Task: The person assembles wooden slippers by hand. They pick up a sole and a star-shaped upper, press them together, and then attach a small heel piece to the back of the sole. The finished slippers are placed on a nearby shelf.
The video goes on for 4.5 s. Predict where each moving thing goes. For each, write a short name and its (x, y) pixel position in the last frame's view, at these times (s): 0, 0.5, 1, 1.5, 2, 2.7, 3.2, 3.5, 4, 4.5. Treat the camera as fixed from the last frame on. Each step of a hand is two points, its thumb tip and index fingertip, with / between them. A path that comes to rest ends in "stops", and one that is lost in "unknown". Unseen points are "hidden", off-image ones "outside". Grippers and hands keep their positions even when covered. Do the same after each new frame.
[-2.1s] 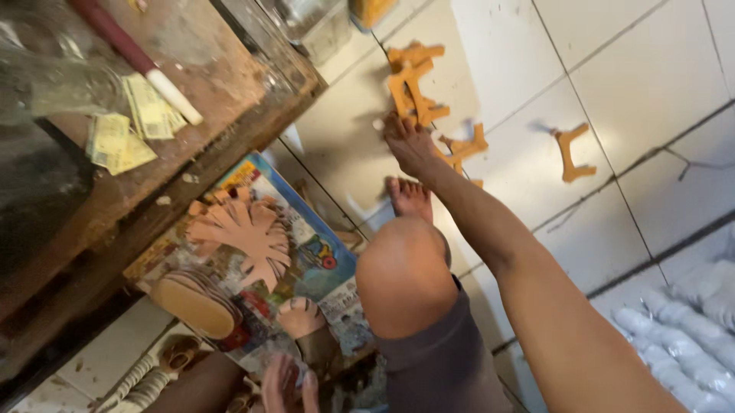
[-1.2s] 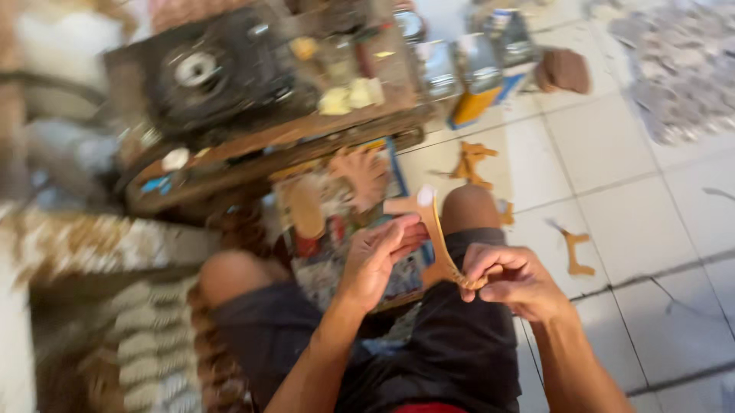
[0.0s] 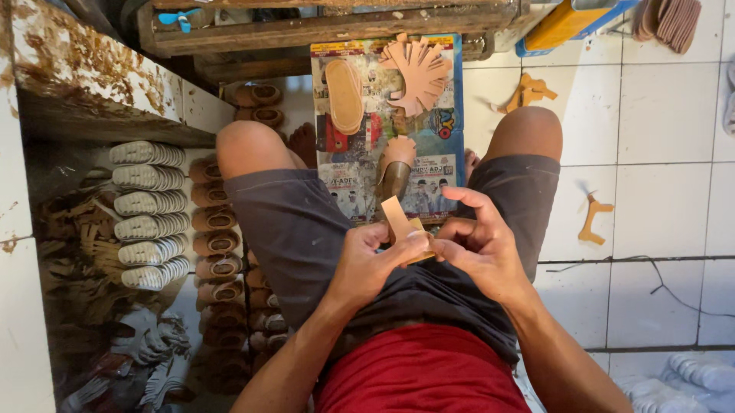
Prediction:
tan heel strap piece: (409, 235) (474, 190) (471, 207) (459, 194) (460, 213) (459, 216) (448, 231) (447, 229) (465, 203) (473, 178)
tan sandal on a wooden last: (396, 166) (396, 166) (415, 156) (418, 170) (421, 192) (418, 200) (409, 214) (405, 213) (425, 187) (451, 154)
left hand: (412, 241)/(417, 247) (417, 196)/(428, 183) (444, 143)/(410, 118) (420, 175)/(425, 165) (439, 220)/(434, 176) (429, 209)/(427, 185) (421, 244)/(417, 201) (409, 239)/(409, 216) (445, 228)/(425, 188) (446, 197)/(436, 184)
right hand: (439, 246)/(447, 191) (467, 218)/(467, 204) (486, 220)/(484, 212) (454, 210)/(479, 173) (443, 240)/(470, 200) (449, 237)/(467, 197) (445, 258)/(459, 221) (441, 259)/(457, 219) (457, 219)/(473, 188) (492, 189)/(484, 173)

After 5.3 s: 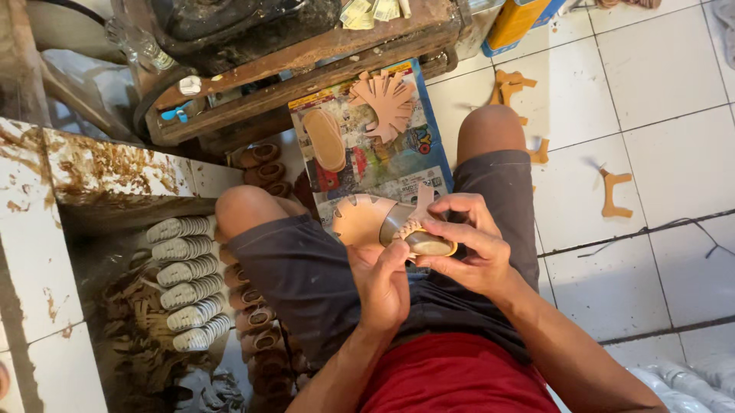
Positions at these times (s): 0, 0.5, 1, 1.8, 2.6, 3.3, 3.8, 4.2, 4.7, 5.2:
tan heel strap piece: (423, 232) (421, 237) (441, 186) (313, 229) (298, 230) (296, 232) (309, 262) (310, 262) (320, 272) (350, 226)
tan sandal on a wooden last: (385, 225) (383, 228) (413, 173) (321, 236) (307, 243) (308, 246) (323, 255) (327, 264) (337, 264) (341, 220)
left hand: (400, 245)/(389, 212) (397, 243)/(378, 208) (428, 211)/(414, 201) (315, 238)/(306, 229) (302, 240)/(299, 234) (303, 245)/(297, 239) (318, 290)/(299, 262) (322, 295)/(309, 286) (323, 297)/(310, 289) (303, 277)/(335, 255)
right hand: (419, 264)/(430, 221) (422, 259)/(424, 220) (458, 191)/(444, 178) (343, 241)/(328, 212) (308, 228)/(303, 221) (307, 239)/(307, 231) (323, 283)/(312, 233) (321, 274)/(302, 242) (320, 253)/(308, 245) (324, 184)/(318, 188)

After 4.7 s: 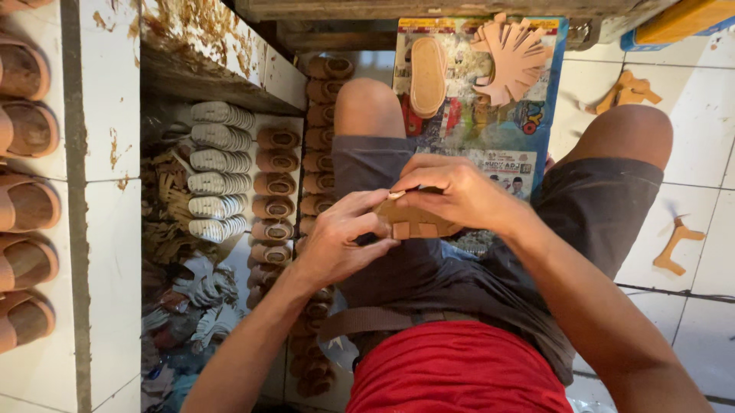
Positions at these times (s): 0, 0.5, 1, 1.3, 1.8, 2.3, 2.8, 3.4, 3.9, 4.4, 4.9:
tan heel strap piece: (397, 220) (450, 184) (473, 192) (454, 238) (413, 196) (406, 199) (405, 202) (488, 189) (506, 196) (491, 248) (477, 291)
tan sandal on a wooden last: (418, 218) (443, 174) (472, 181) (466, 203) (438, 187) (425, 193) (410, 204) (521, 153) (524, 169) (494, 215) (473, 261)
left hand: (388, 245)/(379, 233) (387, 220)/(428, 211) (416, 206)/(462, 209) (418, 212)/(469, 214) (409, 215)/(391, 209) (399, 220)/(390, 209) (402, 225)/(391, 212) (497, 209)/(473, 163) (500, 203)/(495, 138) (475, 211)/(485, 178) (467, 260)/(470, 239)
right hand: (405, 201)/(397, 188) (433, 127)/(417, 129) (462, 134)/(447, 142) (460, 181)/(474, 159) (452, 189)/(454, 138) (411, 174)/(409, 162) (428, 216)/(412, 195) (517, 187)/(492, 151) (513, 210)/(505, 169) (524, 218)/(512, 177) (508, 241)/(476, 228)

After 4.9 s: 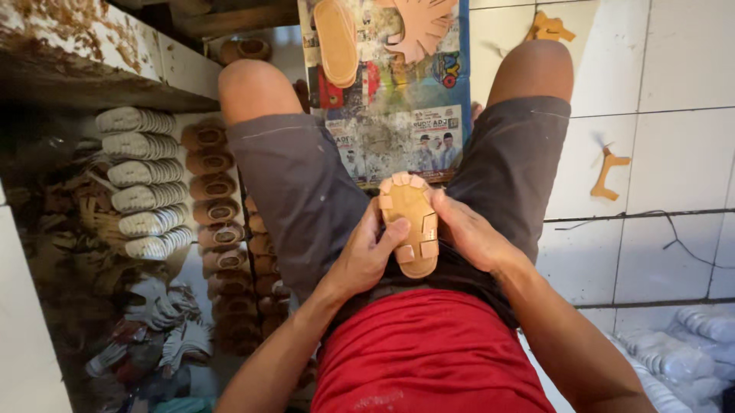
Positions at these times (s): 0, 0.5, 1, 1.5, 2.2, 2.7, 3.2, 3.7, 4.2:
tan heel strap piece: (417, 251) (420, 266) (425, 269) (357, 133) (333, 156) (113, 274) outside outside outside
tan sandal on a wooden last: (409, 223) (417, 236) (425, 242) (370, 163) (359, 179) (129, 279) outside outside outside
left hand: (402, 223)/(404, 201) (402, 224)/(415, 206) (419, 224)/(419, 218) (307, 127)/(369, 103) (345, 212)/(279, 121) (92, 348)/(98, 315) outside outside (190, 155)/(199, 178)
right hand: (439, 196)/(410, 190) (445, 214)/(414, 190) (431, 214)/(424, 206) (438, 234)/(441, 197) (407, 195)/(400, 211) (318, 172)/(321, 202) (345, 137)/(341, 153) (344, 156)/(341, 153) (361, 157)/(362, 152)

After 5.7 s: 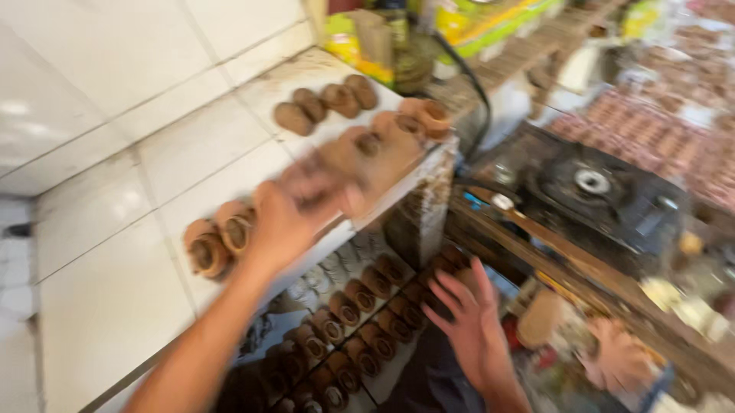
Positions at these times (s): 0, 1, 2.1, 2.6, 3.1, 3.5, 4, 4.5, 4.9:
light wooden shoe last: (310, 106) outside outside outside outside outside outside outside outside
dark wooden shoe last: (293, 118) outside outside stops
tan oval insole: (541, 318) (556, 333) (509, 354) (617, 391) outside outside outside outside outside
left hand: (345, 201)/(345, 188) (586, 331)/(598, 295) (507, 371)/(511, 336) outside/(597, 379) outside/(614, 410) outside outside outside/(598, 404) outside/(589, 412)
right hand: (486, 297)/(473, 264) outside outside outside outside outside outside outside outside

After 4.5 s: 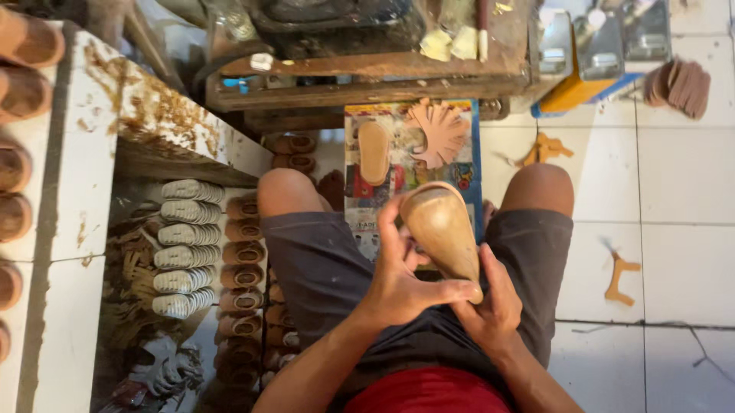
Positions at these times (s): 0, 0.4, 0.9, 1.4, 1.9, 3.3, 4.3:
light wooden shoe last: (442, 237) (442, 237) (371, 191) (431, 152) (446, 142) (439, 358) (429, 410)
star-shaped tan upper: (439, 132) (439, 132) (441, 129) (446, 125) (575, 120) (430, 318) (423, 369)
left hand: (466, 291)/(411, 194) (462, 287)/(414, 202) (379, 207)/(347, 167) (444, 147)/(414, 123) (465, 132)/(432, 105) (448, 394)/(433, 286) (416, 396)/(416, 349)
right hand: (456, 283)/(487, 252) (461, 271)/(481, 247) (422, 156)/(439, 146) (436, 115)/(437, 118) (582, 112)/(580, 113) (444, 329)/(438, 297) (429, 386)/(433, 358)

